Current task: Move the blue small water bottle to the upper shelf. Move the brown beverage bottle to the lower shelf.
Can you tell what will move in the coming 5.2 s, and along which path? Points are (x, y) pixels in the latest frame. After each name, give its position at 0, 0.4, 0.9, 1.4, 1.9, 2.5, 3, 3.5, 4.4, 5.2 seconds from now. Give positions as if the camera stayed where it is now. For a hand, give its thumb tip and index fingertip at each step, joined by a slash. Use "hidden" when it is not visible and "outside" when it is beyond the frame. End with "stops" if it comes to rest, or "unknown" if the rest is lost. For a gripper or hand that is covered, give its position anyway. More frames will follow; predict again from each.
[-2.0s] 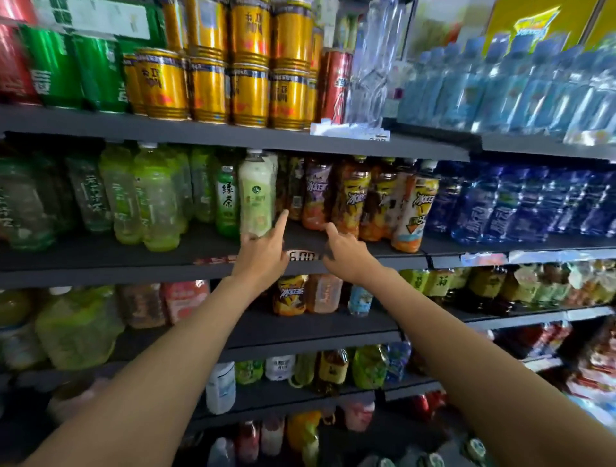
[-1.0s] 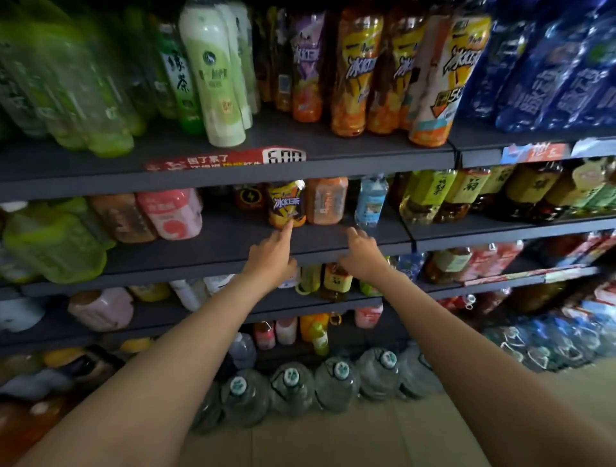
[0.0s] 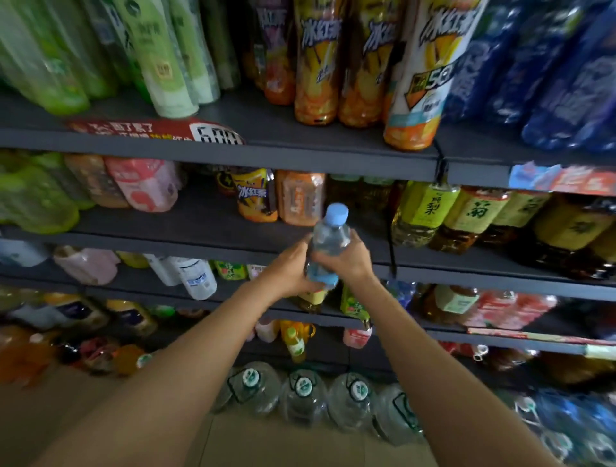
small blue water bottle: (328, 246) (503, 89) hidden outside outside hidden hidden hidden hidden hidden
brown tea bottle with yellow label and cap: (312, 299) (312, 299) (312, 299) (312, 299) (312, 299) (312, 299) (312, 299) (312, 286) (310, 317) (415, 266)
left hand: (333, 286)/(318, 235) (542, 153)/(477, 78) unknown
right hand: (312, 252)/(332, 235) (441, 112)/(463, 68) unknown

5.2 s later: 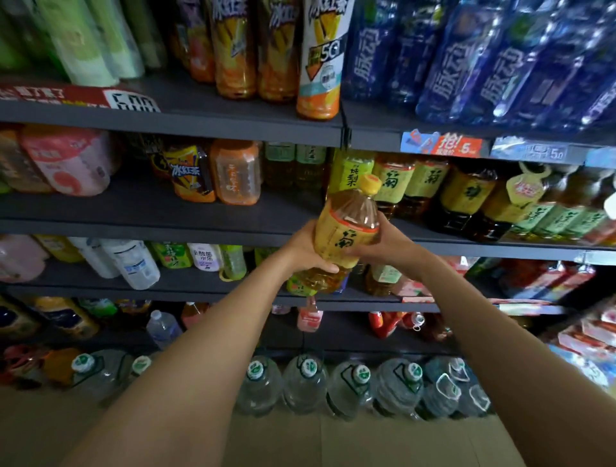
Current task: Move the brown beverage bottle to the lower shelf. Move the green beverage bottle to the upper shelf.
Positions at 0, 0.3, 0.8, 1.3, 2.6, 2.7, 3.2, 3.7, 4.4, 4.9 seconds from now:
brown tea bottle with yellow label and cap: (343, 234) (407, 210) (413, 205) (415, 200) hidden hidden hidden hidden hidden hidden
large green plum tea bottle with green cap: (300, 285) (300, 285) (300, 285) (300, 285) (294, 268) (283, 270) (266, 263) (267, 268) stops
slim green tea bottle with white cap: (232, 262) (232, 262) (232, 262) (232, 262) (232, 262) (232, 262) (232, 262) (231, 255) (201, 274) (106, 162)
left hand: (340, 269)/(326, 227) (426, 242)/(401, 206) (428, 221)/(404, 214) (413, 229)/(399, 227) (283, 285)/(274, 262) (273, 286)/(263, 264) (251, 275)/(246, 256) (207, 269)/(205, 246) (199, 288)/(198, 269) (103, 174)/(107, 152)
right hand: (343, 253)/(351, 218) (426, 229)/(430, 204) (436, 211)/(450, 208) (433, 229)/(442, 227) (292, 286)/(310, 266) (285, 290)/(299, 267) (270, 280)/(281, 256) (214, 262)/(242, 243) (180, 279)/(208, 261) (40, 140)/(82, 101)

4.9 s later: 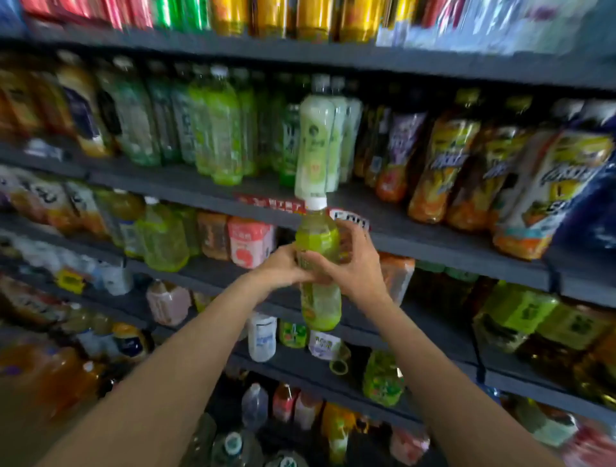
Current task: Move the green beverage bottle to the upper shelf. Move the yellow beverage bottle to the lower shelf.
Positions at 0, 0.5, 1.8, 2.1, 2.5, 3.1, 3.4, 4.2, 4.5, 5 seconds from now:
slim green tea bottle with white cap: (319, 265) (249, 137) (197, 129) (195, 136) stops
yellow juice bottle with white cap and pale blue label: (126, 221) (126, 221) (126, 221) (126, 221) (126, 221) (126, 221) (128, 221) outside outside outside
left hand: (324, 279)/(323, 257) (256, 145)/(254, 130) (194, 136)/(193, 123) (158, 136)/(160, 124) (83, 167)/(88, 164) (77, 240)/(80, 223) (75, 222)/(85, 205) outside outside outside
right hand: (304, 252)/(331, 223) (250, 77)/(263, 119) (188, 145)/(207, 147) (179, 139)/(201, 147) (151, 207)/(160, 222) (88, 236)/(115, 220) (107, 211)/(149, 204) outside outside outside

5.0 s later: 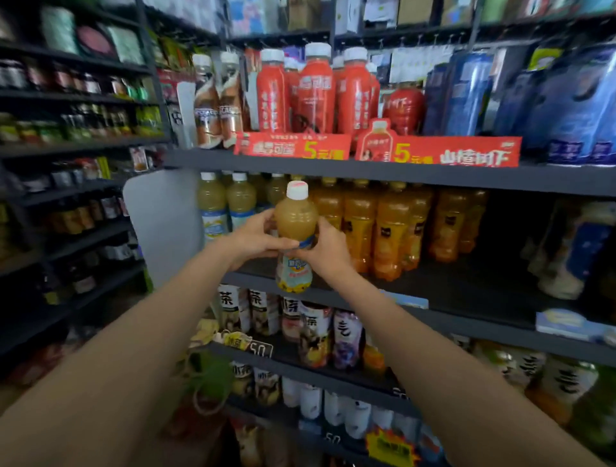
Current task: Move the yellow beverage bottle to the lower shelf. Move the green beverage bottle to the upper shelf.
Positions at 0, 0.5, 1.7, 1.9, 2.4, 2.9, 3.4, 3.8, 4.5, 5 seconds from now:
yellow juice bottle with white cap and pale blue label: (295, 236) (263, 219) (288, 234) stops
slim green tea bottle with white cap: (613, 403) (613, 403) (613, 403) (613, 403) (613, 403) outside outside outside outside outside
left hand: (301, 242)/(295, 214) (269, 225)/(265, 213) (358, 290)/(350, 265) (457, 359)/(462, 333) (599, 463)/(579, 416) (590, 457)/(566, 418) outside outside outside outside
right hand: (282, 248)/(304, 225) (264, 228)/(281, 220) (395, 282)/(394, 299) (480, 347)/(482, 365) outside (612, 411)/outside outside outside outside outside

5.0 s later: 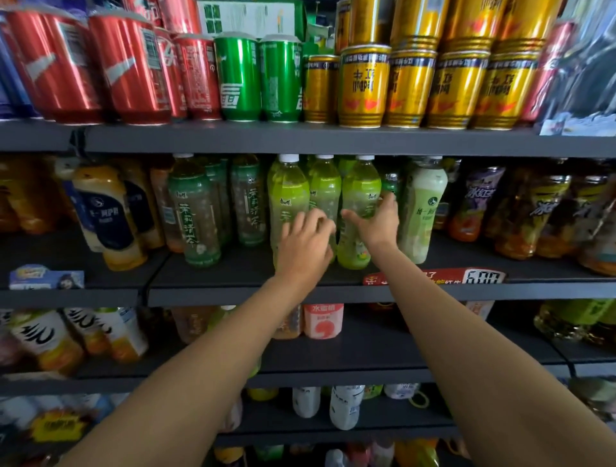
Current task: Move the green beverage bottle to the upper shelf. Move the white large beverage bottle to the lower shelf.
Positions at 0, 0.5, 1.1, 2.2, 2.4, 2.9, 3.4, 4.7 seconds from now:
left hand: (321, 248)/(327, 228) (311, 241)/(330, 221) (273, 302)/(287, 278) (218, 370)/(215, 335) (218, 365)/(215, 338) (134, 382)/(125, 344) outside (256, 456)/(235, 423)
right hand: (342, 209)/(376, 195) (344, 229)/(370, 217) (334, 224)/(331, 219) (231, 351)/(264, 337) (229, 353)/(264, 337) (173, 380)/(172, 390) outside (287, 452)/(293, 452)

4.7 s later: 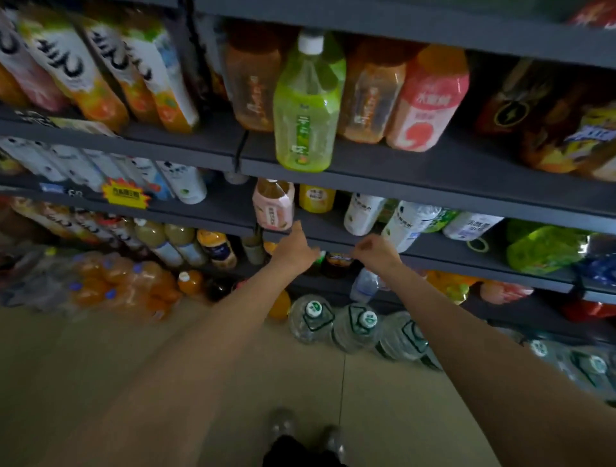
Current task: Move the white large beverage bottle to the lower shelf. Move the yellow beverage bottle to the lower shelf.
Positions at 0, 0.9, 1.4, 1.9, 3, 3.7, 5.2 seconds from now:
large white bottle with black cap: (408, 224) (411, 214) (410, 230) (308, 254) (209, 176) (207, 180) hidden
large white bottle with black cap: (364, 213) (364, 213) (364, 213) (364, 213) (364, 213) (364, 213) (213, 219)
left hand: (317, 245)/(295, 215) (387, 229)/(389, 225) (383, 248)/(387, 233) (298, 276)/(310, 249) (210, 192)/(205, 184) (216, 213)/(211, 198) (218, 241)/(202, 213)
right hand: (347, 250)/(352, 252) (387, 226)/(414, 219) (383, 239)/(415, 233) (292, 268)/(319, 246) (211, 196)/(230, 189) (220, 215)/(220, 201) (201, 240)/(232, 215)

